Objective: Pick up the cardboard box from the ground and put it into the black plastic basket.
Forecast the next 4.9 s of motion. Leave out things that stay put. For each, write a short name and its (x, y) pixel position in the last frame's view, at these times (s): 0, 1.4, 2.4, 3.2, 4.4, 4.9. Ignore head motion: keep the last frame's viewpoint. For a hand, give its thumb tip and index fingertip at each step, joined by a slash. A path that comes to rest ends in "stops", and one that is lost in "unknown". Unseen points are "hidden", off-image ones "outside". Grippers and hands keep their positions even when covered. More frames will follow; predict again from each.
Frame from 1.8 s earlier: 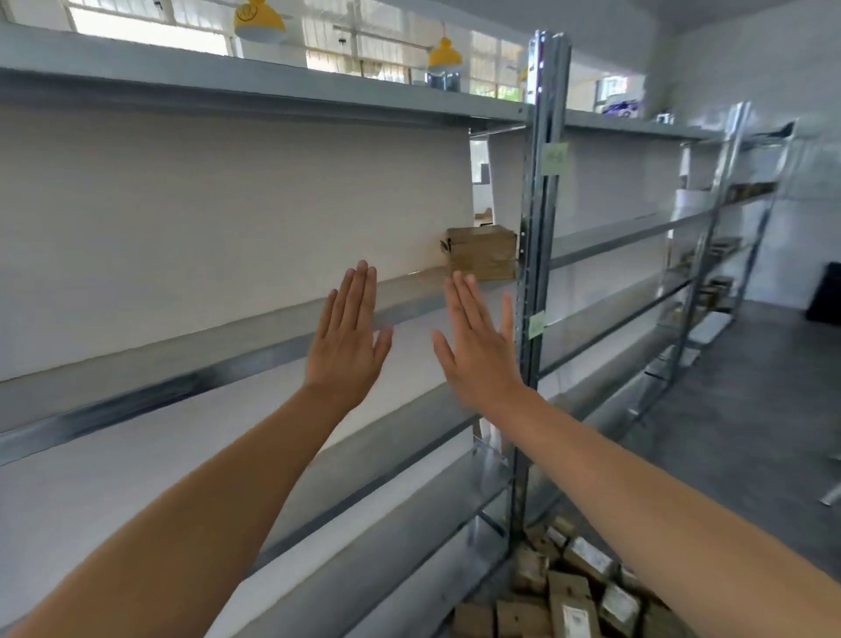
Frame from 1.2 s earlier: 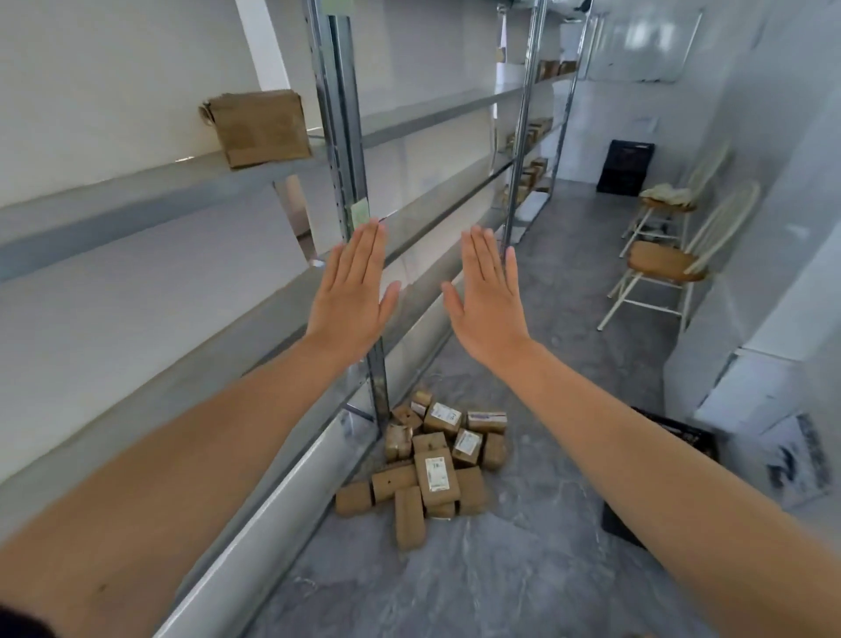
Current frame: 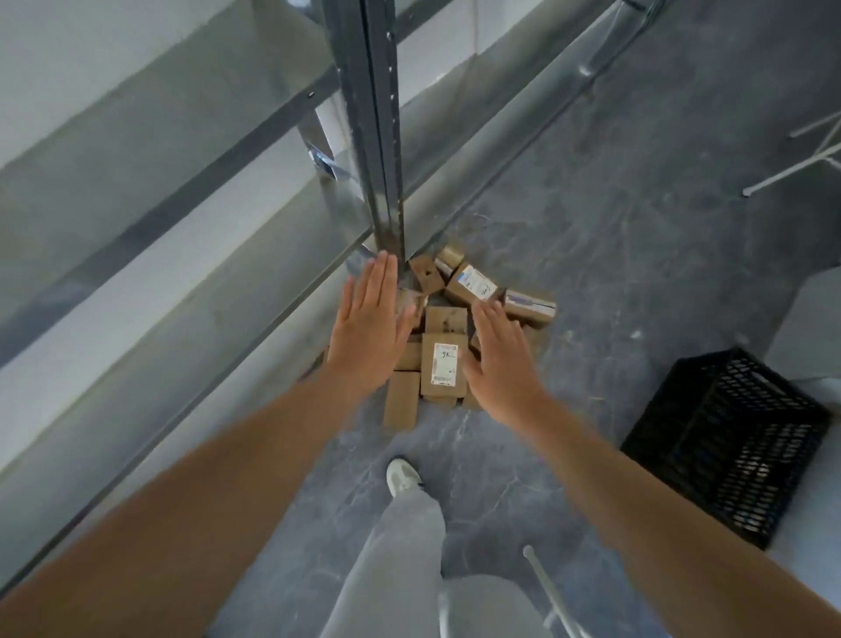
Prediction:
cardboard box with scribbled label marked 7786: (402, 400) (394, 398) outside hidden hidden hidden
left hand: (409, 305)/(389, 261) (380, 418)/(390, 427) unknown
right hand: (463, 345)/(477, 300) (380, 366)/(388, 367) outside unknown

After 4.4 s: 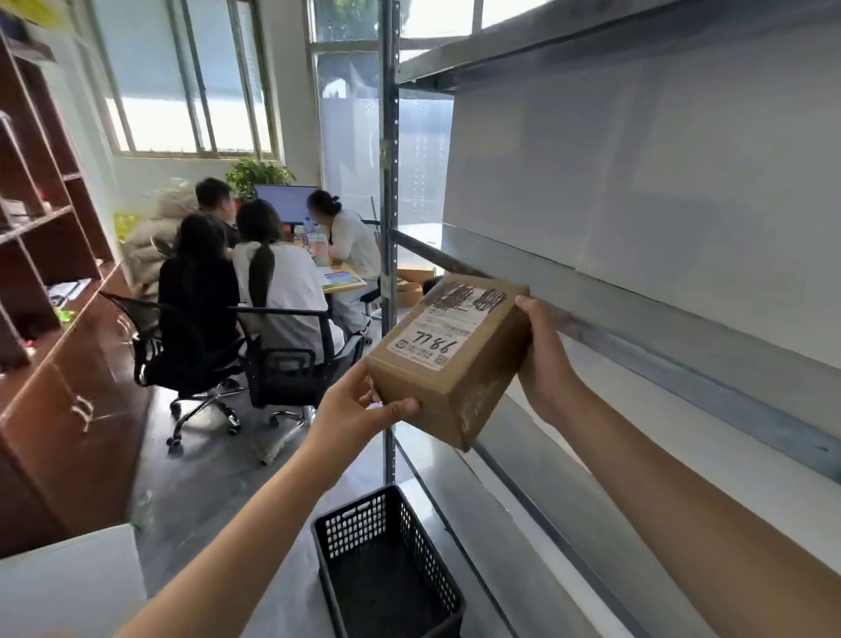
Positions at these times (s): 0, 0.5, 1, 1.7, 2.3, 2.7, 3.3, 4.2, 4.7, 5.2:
cardboard box with scribbled label marked 7786: (451, 355) (407, 351) (374, 394) (356, 482) (361, 555) (341, 566) hidden hidden hidden hidden
left hand: (422, 408)/(401, 356) (361, 374)/(384, 377) (346, 413)/(350, 417) (343, 500)/(341, 498) (353, 589)/(342, 572) (354, 597)/(339, 576) (329, 500)/(318, 482) (435, 251)/(426, 215) (753, 294)/(734, 219) outside
right hand: (513, 291)/(502, 296) (441, 316)/(419, 321) (408, 380)/(399, 389) (379, 479)/(375, 473) (375, 545)/(366, 552) (352, 556)/(352, 568) (337, 483)/(341, 473) (457, 239)/(474, 205) (809, 281)/outside unknown

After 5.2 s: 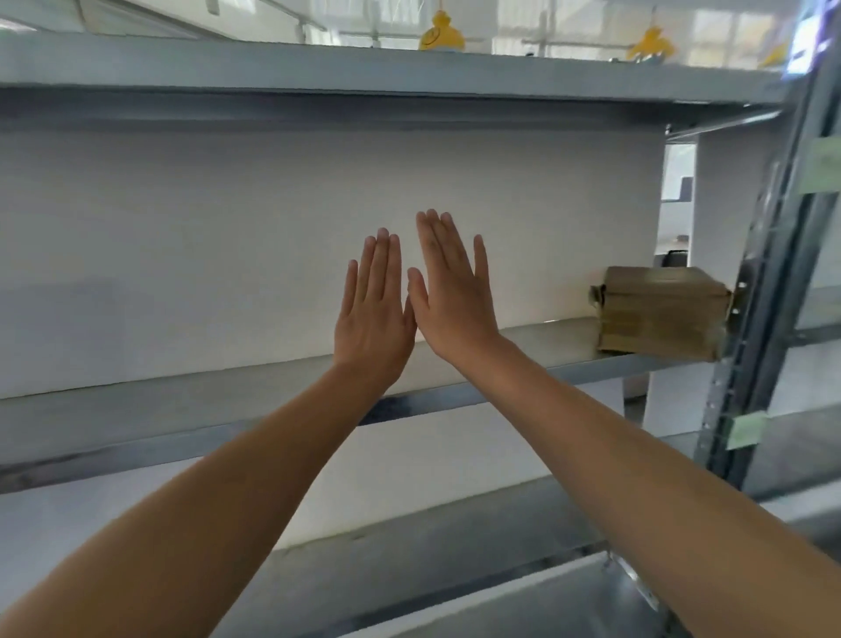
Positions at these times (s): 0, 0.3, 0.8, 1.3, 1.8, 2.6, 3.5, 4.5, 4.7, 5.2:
left hand: (406, 288)/(382, 240) (488, 292)/(469, 250) (630, 358)/(611, 309) (829, 470)/(803, 411) outside outside outside outside outside (789, 566)/(789, 593)
right hand: (414, 264)/(426, 215) (506, 269)/(520, 223) (665, 350)/(693, 302) outside outside outside outside outside outside outside

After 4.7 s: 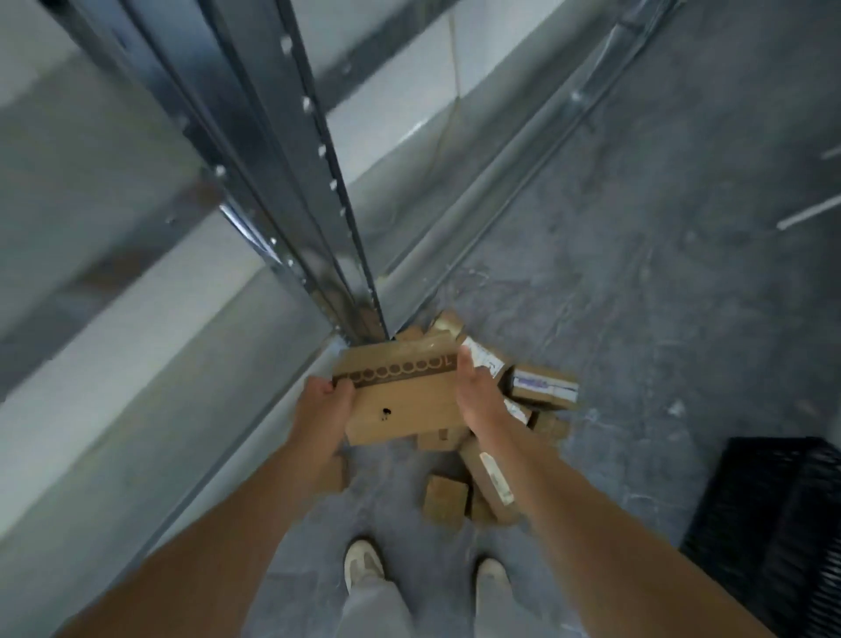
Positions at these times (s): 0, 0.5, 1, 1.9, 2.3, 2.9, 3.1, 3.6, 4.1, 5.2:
cardboard box with circle-patterned edge: (399, 388) (479, 259) hidden hidden hidden hidden hidden hidden hidden outside
left hand: (346, 381)/(341, 400) (199, 295)/(234, 390) unknown
right hand: (466, 346)/(464, 372) (740, 124)/(673, 192) unknown

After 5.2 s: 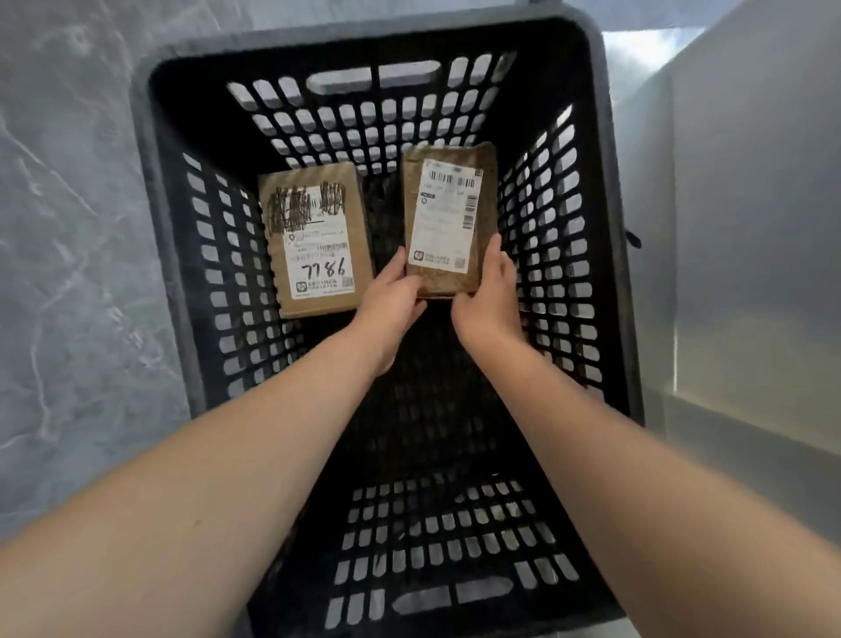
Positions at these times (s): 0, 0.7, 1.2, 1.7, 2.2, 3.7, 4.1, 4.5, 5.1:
cardboard box with circle-patterned edge: (448, 220) (464, 210) (457, 257) stops
left hand: (423, 283)/(411, 249) (443, 225)/(438, 214) unknown
right hand: (462, 296)/(497, 234) (461, 285)/(483, 210) unknown

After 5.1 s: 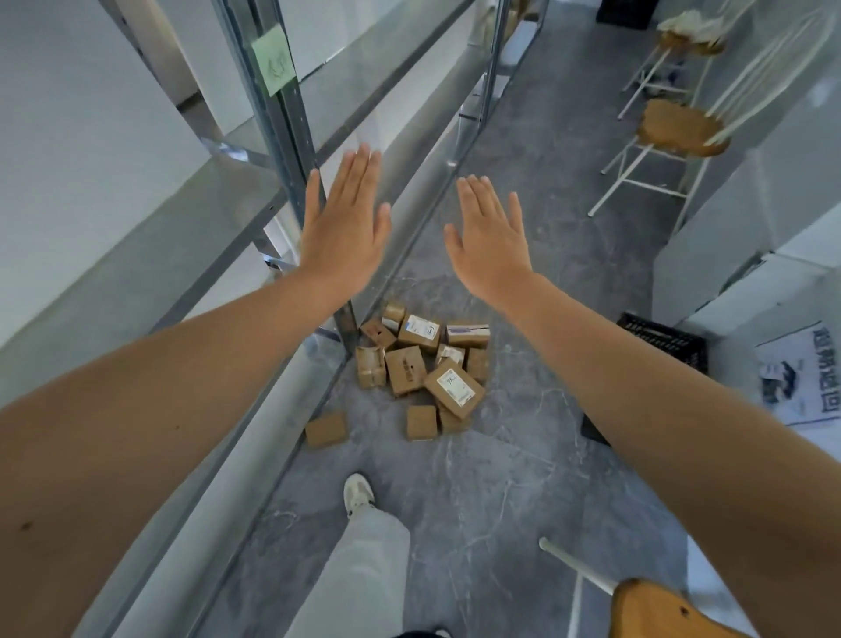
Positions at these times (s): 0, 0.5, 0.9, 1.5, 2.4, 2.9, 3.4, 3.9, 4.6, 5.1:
worn cardboard box with label marked 1786: (371, 366) (371, 366) (371, 366) (371, 366) (397, 295) (380, 211) (313, 194) outside outside hidden
left hand: (381, 200)/(371, 151) (348, 179)/(343, 152) (355, 274)/(346, 261) (370, 367)/(348, 363) (389, 288)/(378, 290) (365, 195)/(331, 168) (269, 176)/(257, 192) outside unknown
right hand: (453, 221)/(467, 175) (408, 200)/(419, 172) (403, 280)/(405, 263) (385, 371)/(387, 358) (430, 298)/(425, 306) (409, 165)/(392, 201) (324, 97)/(321, 147) outside outside unknown

